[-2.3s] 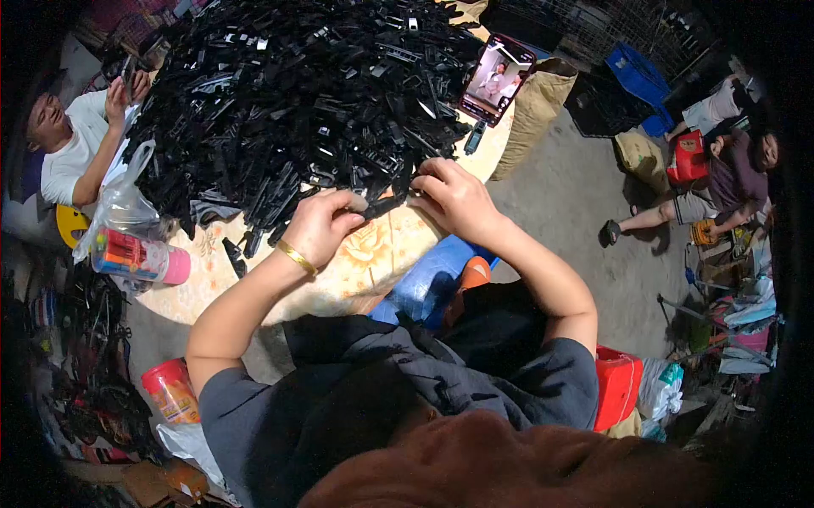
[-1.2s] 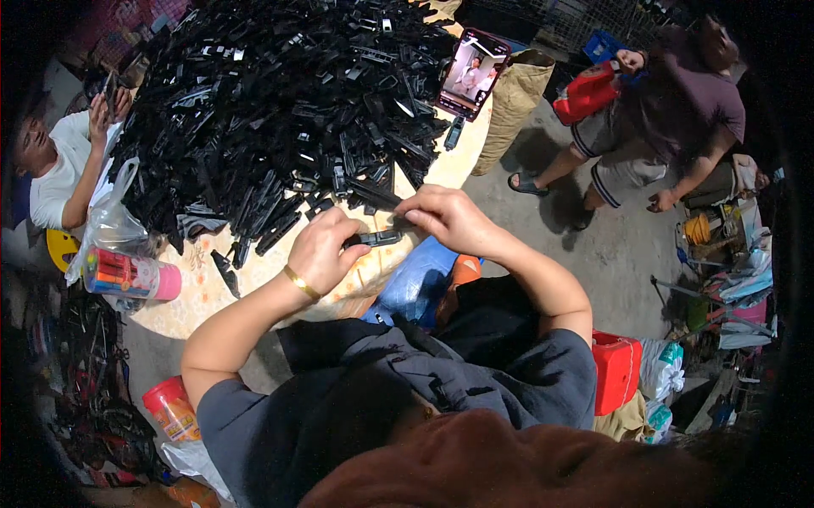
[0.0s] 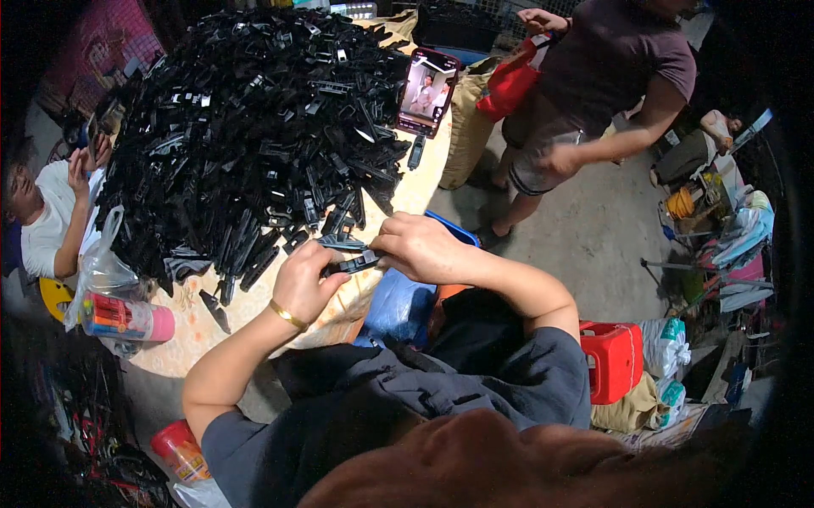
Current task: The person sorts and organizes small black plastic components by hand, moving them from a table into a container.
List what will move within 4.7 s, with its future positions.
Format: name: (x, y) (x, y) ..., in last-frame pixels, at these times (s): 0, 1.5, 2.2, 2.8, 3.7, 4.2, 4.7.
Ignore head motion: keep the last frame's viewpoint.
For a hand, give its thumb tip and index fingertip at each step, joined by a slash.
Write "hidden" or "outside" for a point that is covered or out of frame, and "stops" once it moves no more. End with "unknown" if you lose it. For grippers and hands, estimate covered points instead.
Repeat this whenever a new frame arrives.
black plastic component: (355, 264) (353, 286) (386, 297) (388, 309) hidden hidden hidden
black plastic component: (341, 244) (343, 255) (356, 271) (347, 268) (346, 262) (347, 260) (343, 266)
left hand: (343, 279)/(339, 263) (335, 262)/(338, 250) (350, 289)/(345, 280) (344, 282)/(337, 267) (341, 274)/(332, 259) (340, 274)/(329, 260) (345, 279)/(332, 266)
right hand: (388, 265)/(381, 249) (370, 292)/(361, 275) (403, 299)/(388, 283) (405, 296)/(396, 283) (362, 234)/(354, 210) (382, 259)/(372, 242) (365, 271)/(354, 255)

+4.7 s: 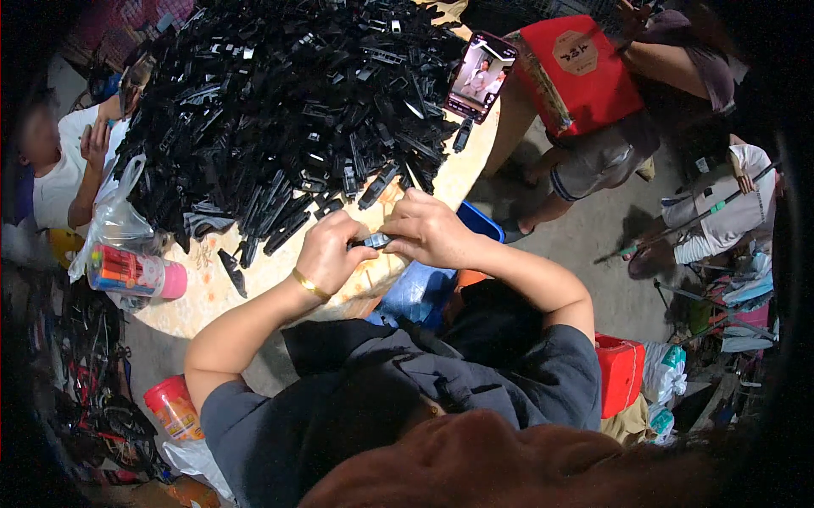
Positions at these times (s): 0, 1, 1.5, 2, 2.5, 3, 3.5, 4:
black plastic component: (373, 240) (400, 266) (412, 277) hidden hidden hidden hidden hidden
left hand: (373, 253)/(362, 239) (380, 260)/(377, 252) (378, 265)/(379, 254) (326, 403)/(323, 397) (379, 357)/(389, 359) (462, 381)/(467, 379) (449, 378)/(456, 372) (352, 384)/(352, 377)
right hand: (395, 248)/(386, 230) (431, 297)/(417, 275) (425, 316)/(407, 299) (398, 365)/(394, 355) (451, 375)/(451, 368) (477, 393)/(471, 386) (473, 399)/(469, 390) (464, 389)/(463, 379)

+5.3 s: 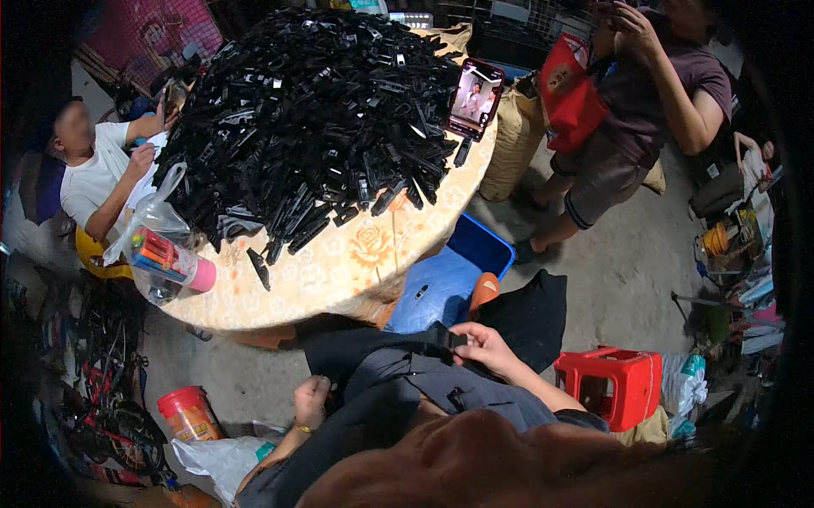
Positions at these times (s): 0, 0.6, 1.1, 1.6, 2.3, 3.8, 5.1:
black mesh waist bag: hidden hidden (447, 373) (464, 410) (451, 419) (409, 367) (430, 368)
left hand: (327, 379)/(329, 390) (493, 355)/(486, 352) (459, 304)/(464, 297) (316, 303)/(309, 298) (386, 392)/(416, 366) (359, 365)/(353, 341) (354, 374)/(357, 351)
right hand: (456, 352)/(448, 332) (391, 364)/(380, 359) (478, 368)/(435, 355) (514, 388)/(449, 372) (484, 409)/(437, 386) (551, 340)/(552, 329) (503, 353)/(500, 323)

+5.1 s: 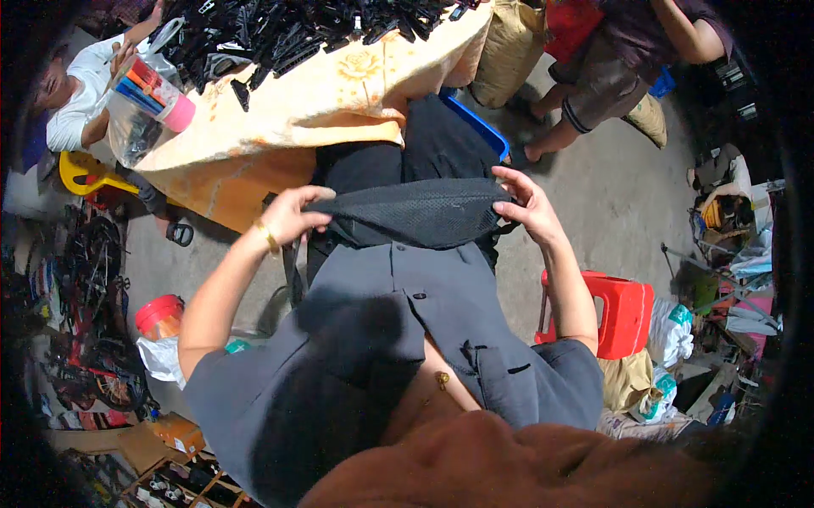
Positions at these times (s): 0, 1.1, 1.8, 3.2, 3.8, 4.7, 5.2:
black mesh waist bag: (413, 213) (407, 186) (423, 176) (407, 187) (403, 188) (397, 196) (400, 195)
left hand: (328, 220)/(333, 197) (318, 169)/(320, 192) (321, 167)/(324, 178) (354, 209)/(365, 188) (358, 126)/(365, 118) (330, 174)/(333, 140) (268, 151)/(270, 137)
right hand: (497, 201)/(493, 172) (331, 211)/(328, 203) (322, 199)/(318, 193) (469, 192)/(476, 175) (486, 185)/(480, 181) (492, 175)/(490, 170) (491, 172)/(493, 165)

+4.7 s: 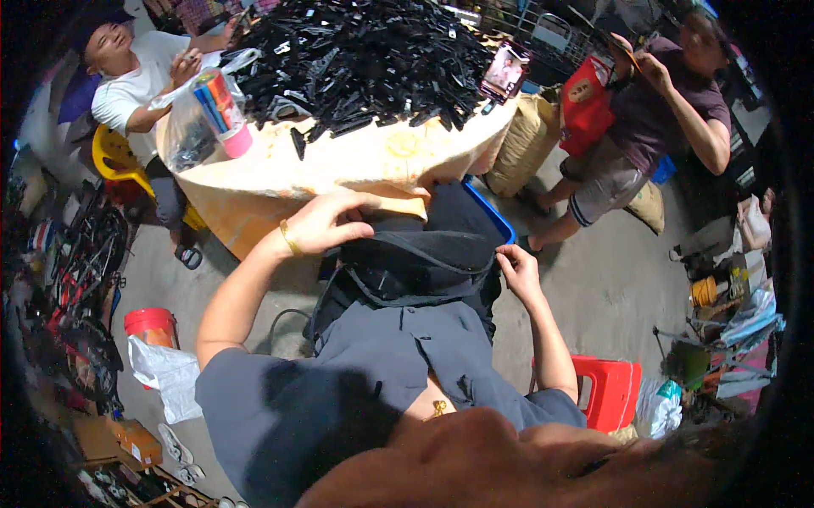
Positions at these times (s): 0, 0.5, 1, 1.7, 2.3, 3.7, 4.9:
left hand: (369, 233)/(375, 204) (315, 200)/(317, 189) (373, 309)/(384, 290) (382, 291)/(399, 259) (380, 260)/(382, 245) (377, 254)/(367, 239) (387, 245)/(387, 227)
right hand: (499, 256)/(498, 252) (499, 253)/(501, 247) (493, 272)/(499, 264) (450, 318)/(449, 309) (442, 315)/(437, 297) (448, 312)/(451, 303) (503, 242)/(501, 236)

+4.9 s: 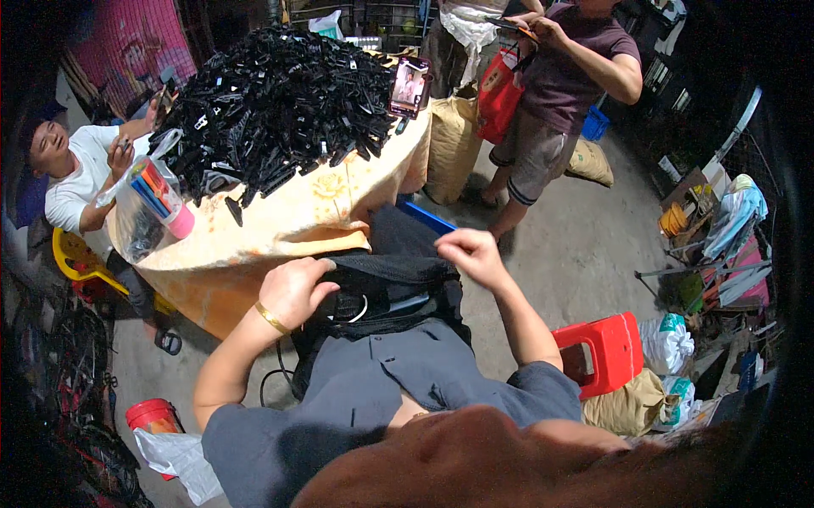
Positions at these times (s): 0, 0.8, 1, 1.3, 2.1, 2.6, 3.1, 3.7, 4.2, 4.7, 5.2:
black mesh waist bag: (385, 290) (370, 297) stops
small blue object: hidden hidden hidden hidden hidden hidden hidden hidden (498, 156) (485, 170) (471, 186)
left hand: (333, 286)/(328, 269) (302, 213)/(298, 207) (296, 209)/(295, 204) (289, 201)/(291, 200) (293, 190)/(292, 189) (303, 186)/(301, 185) stops
right hand: (442, 248)/(439, 243) (428, 189)/(423, 192) (422, 205)/(418, 207) (424, 208)/(420, 211) (429, 210)/(424, 211) (428, 212)/(424, 215) (428, 211)/(424, 213) (515, 134)/(494, 120) (517, 140)/(496, 125) (493, 152)/(481, 137) (479, 163)/(462, 149)

